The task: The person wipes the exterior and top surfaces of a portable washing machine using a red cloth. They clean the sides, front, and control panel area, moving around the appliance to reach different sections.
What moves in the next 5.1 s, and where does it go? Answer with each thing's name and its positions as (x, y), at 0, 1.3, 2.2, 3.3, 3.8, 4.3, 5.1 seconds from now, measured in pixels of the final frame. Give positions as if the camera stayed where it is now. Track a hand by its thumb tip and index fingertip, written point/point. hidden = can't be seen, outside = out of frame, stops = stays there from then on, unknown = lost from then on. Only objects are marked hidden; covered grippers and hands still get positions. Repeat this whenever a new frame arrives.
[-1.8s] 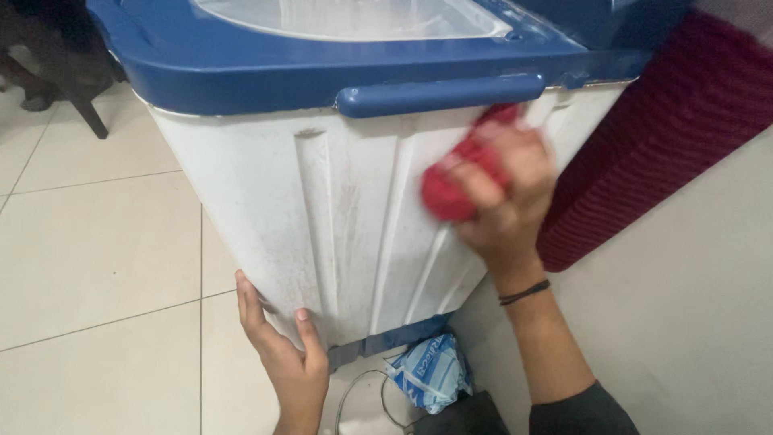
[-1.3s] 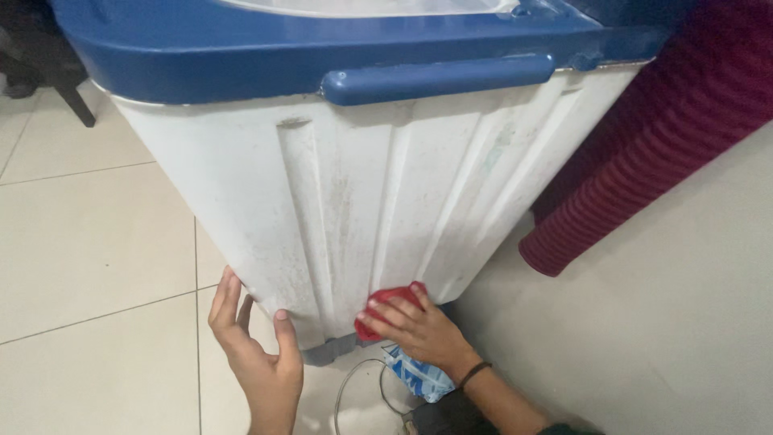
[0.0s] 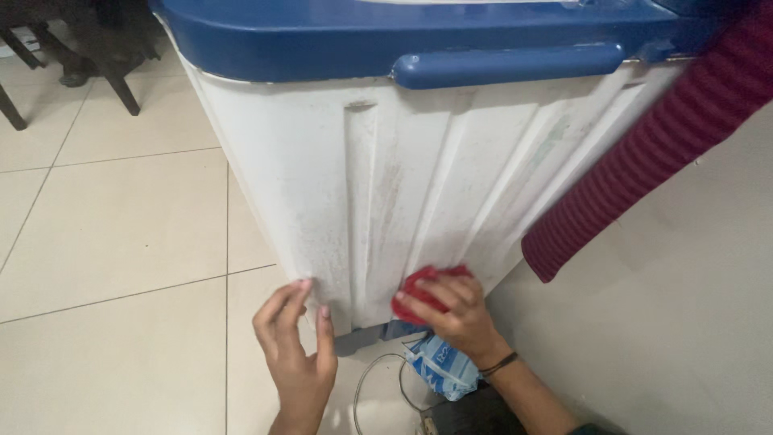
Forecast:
red cloth: (428, 292) (455, 318) (434, 298) (580, 167) (502, 282) (431, 308) (393, 324)
left hand: (328, 310)/(309, 283) (382, 323)/(387, 283) (373, 326)/(381, 290) (379, 324)/(369, 289) (390, 326)/(395, 296) (424, 364)/(431, 346) (370, 330)/(375, 322)
right hand: (415, 310)/(401, 299) (462, 306)/(482, 303) (423, 313)/(435, 290) (562, 168)/(604, 141) (488, 291)/(530, 276) (429, 310)/(442, 301) (415, 325)/(421, 299)

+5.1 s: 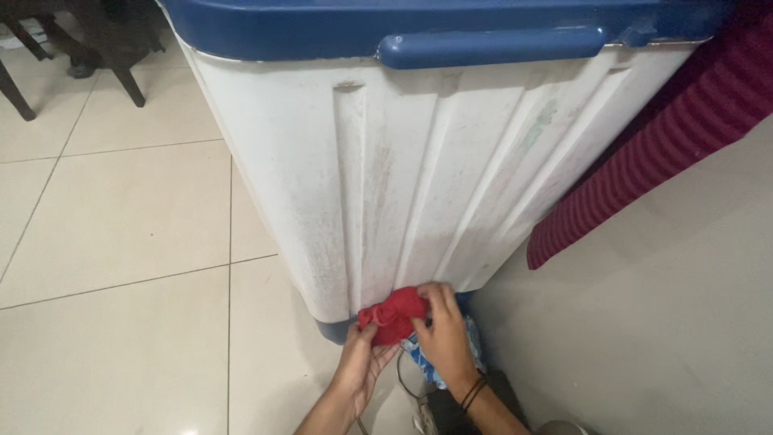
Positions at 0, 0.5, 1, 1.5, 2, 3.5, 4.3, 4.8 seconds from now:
red cloth: (394, 314) (390, 296) (393, 298) (429, 277) outside outside outside outside
left hand: (371, 319)/(377, 312) (370, 315)/(375, 297) (388, 317)/(391, 300) (394, 328)/(398, 293) unknown
right hand: (416, 315)/(422, 288) (399, 321)/(384, 292) (406, 317)/(390, 292) (452, 295)/(449, 261) outside outside outside outside

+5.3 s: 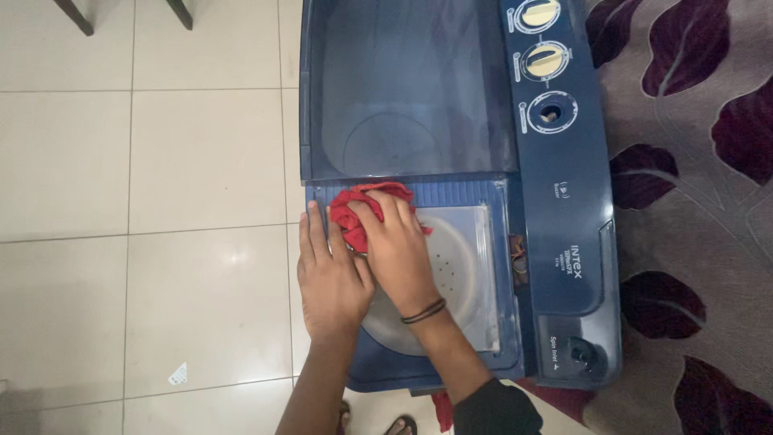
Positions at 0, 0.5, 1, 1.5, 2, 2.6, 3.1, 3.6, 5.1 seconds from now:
red cloth: (367, 213) (383, 205) (431, 283) (460, 291) (425, 228) (351, 211) (342, 213) (389, 202) (464, 295)
left hand: (353, 254)/(328, 207) (345, 255)/(318, 209) (342, 257)/(317, 210) (351, 258)/(325, 209) (317, 235)/(288, 206) (301, 209)/(312, 217) (305, 212)/(315, 219) (315, 209)/(313, 219) (322, 208)/(324, 219)
right hand: (376, 229)/(365, 200) (385, 217)/(378, 187) (433, 304)/(424, 273) (460, 315)/(456, 282) (427, 249)/(418, 226) (358, 221)/(347, 204) (350, 221)/(340, 200) (394, 211)/(390, 191) (455, 317)/(458, 293)

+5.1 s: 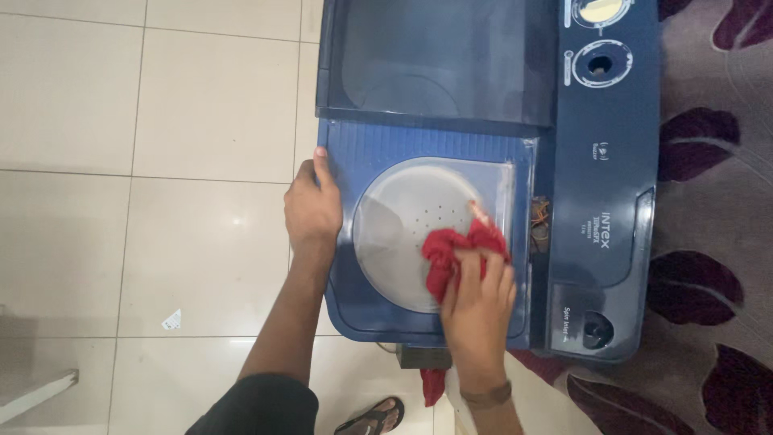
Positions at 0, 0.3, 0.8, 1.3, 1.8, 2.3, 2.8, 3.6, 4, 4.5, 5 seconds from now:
red cloth: (461, 256) (361, 264) (480, 220) (430, 182) (384, 152) (486, 153) (389, 160) (455, 250) (360, 289) (445, 167) (361, 170)
right hand: (449, 278)/(455, 252) (361, 304)/(352, 271) (467, 241)/(471, 215) (433, 200)/(427, 172) (387, 166)/(377, 138) (488, 176)/(484, 149) (390, 187)/(380, 158) (452, 285)/(441, 254) (373, 323)/(354, 298) (443, 193)/(434, 166) (363, 189)/(348, 162)

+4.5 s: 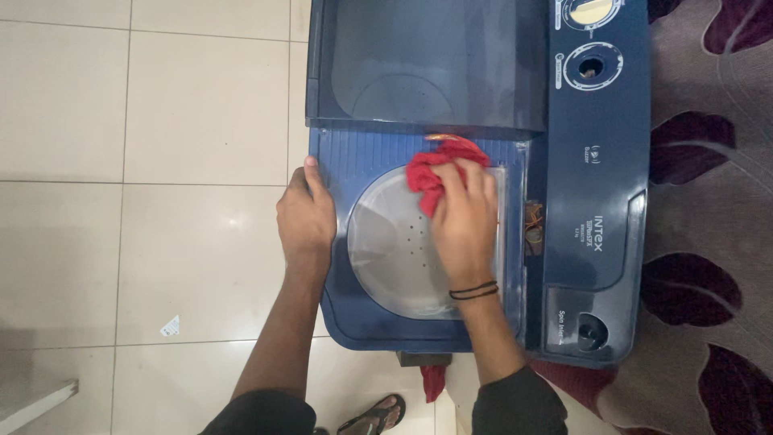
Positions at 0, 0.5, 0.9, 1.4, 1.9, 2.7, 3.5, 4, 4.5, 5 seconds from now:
red cloth: (442, 172) (357, 177) (371, 175) (485, 224) (467, 276) (574, 128) (590, 113) (585, 141) (575, 283) (587, 137)
left hand: (305, 158)/(314, 172) (307, 153)/(324, 172) (311, 152)/(320, 167) (315, 152)/(317, 164) (358, 184)/(354, 157) (462, 213)/(462, 172) stops
right hand: (441, 198)/(431, 171) (360, 196)/(344, 170) (383, 197)/(368, 170) (481, 246)/(480, 216) (463, 298)/(459, 270) (570, 162)/(573, 112) (581, 143)/(587, 98) (568, 172)/(577, 127) (557, 302)/(561, 260) (570, 162)/(582, 116)

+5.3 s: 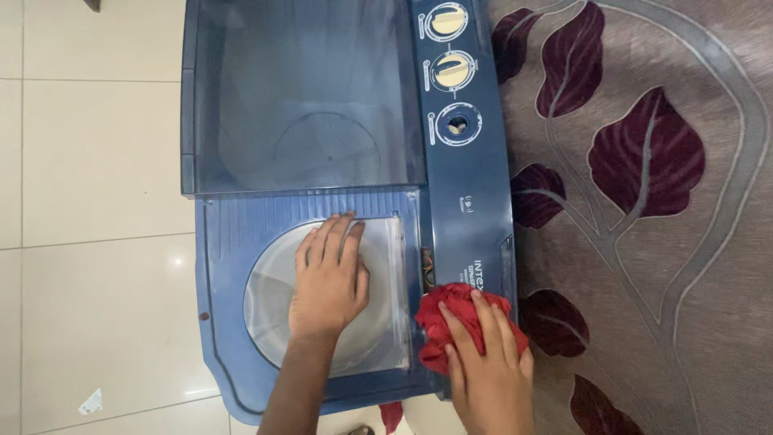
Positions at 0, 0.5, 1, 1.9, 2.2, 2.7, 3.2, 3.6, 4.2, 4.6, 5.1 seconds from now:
red cloth: (465, 325) (458, 204) (433, 206) (441, 259) (437, 252) (488, 267) (465, 193) (465, 217) (459, 280) (469, 186) (465, 317)
left hand: (360, 261)/(358, 224) (359, 260)/(358, 223) (364, 259)/(364, 224) (452, 312)/(427, 261) (451, 271)/(418, 245) (501, 277)/(486, 266) (488, 230)/(489, 201) (492, 243)/(497, 196) (471, 314)/(483, 257) (481, 224)/(497, 168) (470, 350)/(477, 290)
right hand: (449, 342)/(443, 297) (441, 229)/(438, 192) (418, 232)/(414, 205) (490, 200)/(520, 155) (499, 211)/(529, 168) (499, 212)/(526, 167) (516, 207)/(534, 164) (517, 205)/(530, 165) (520, 216)/(539, 164) stops

